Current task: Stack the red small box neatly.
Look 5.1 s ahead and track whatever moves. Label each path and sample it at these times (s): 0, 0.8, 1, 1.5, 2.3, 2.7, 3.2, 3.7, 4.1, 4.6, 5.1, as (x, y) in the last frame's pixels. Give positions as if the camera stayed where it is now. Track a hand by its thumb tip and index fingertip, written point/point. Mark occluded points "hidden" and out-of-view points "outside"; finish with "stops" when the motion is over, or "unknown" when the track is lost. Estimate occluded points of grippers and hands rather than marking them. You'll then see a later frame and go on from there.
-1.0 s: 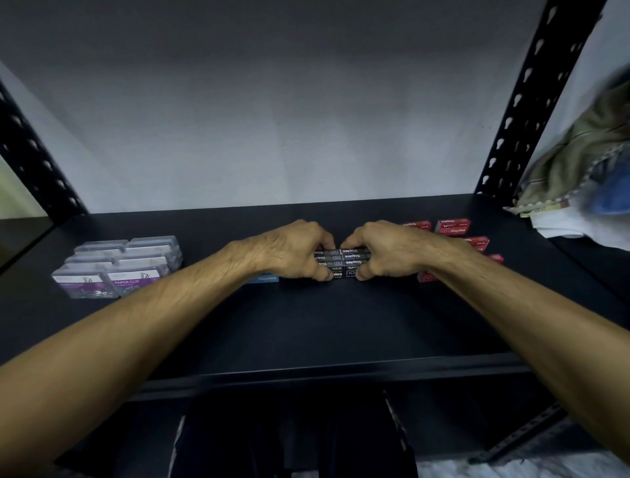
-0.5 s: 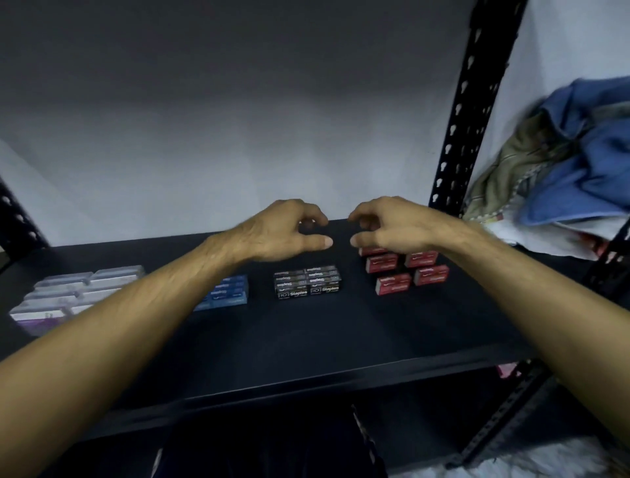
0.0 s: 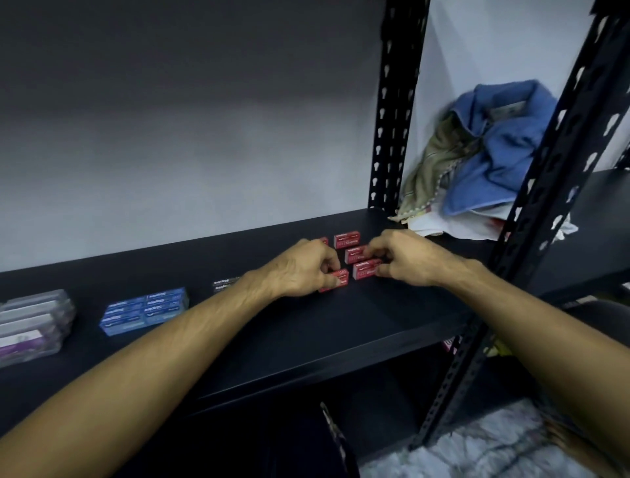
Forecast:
small red staples box: (366, 269) (355, 270) (354, 270) (355, 271) (355, 271) (355, 271) (350, 271) stops
left hand: (342, 281)/(339, 274) (333, 278)/(332, 272) (336, 278)/(330, 271) (327, 248)/(328, 247) (323, 261)/(326, 262) (330, 255)/(328, 263) (337, 282)/(333, 262) (332, 279)/(330, 268) (332, 281)/(330, 268) (331, 281)/(329, 268) (337, 281)/(330, 261)
right hand: (374, 270)/(363, 256) (355, 269)/(346, 262) (355, 270)/(347, 260) (359, 236)/(350, 236) (344, 250)/(336, 258) (344, 251)/(336, 260) (354, 281)/(334, 264) (349, 277)/(336, 268) stops

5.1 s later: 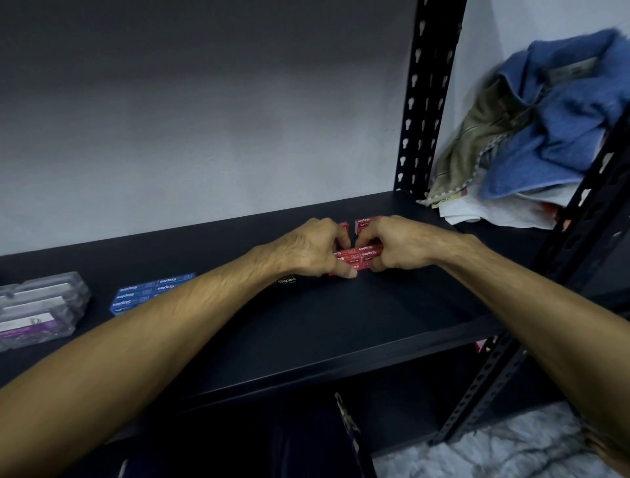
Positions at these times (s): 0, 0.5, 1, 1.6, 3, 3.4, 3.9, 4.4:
small red staples box: (344, 227) (344, 227) (338, 229) (340, 241) (344, 246) stops
small red staples box: (363, 225) (363, 225) (366, 227) (367, 233) (369, 243) stops
left hand: (357, 270)/(349, 249) (334, 213)/(333, 216) (335, 226)/(337, 227) (333, 240)/(336, 240) (350, 271)/(349, 248) stops
right hand: (369, 269)/(354, 253) (372, 206)/(363, 198) (366, 218)/(353, 218) (364, 223)/(351, 230) (370, 267)/(353, 248) stops

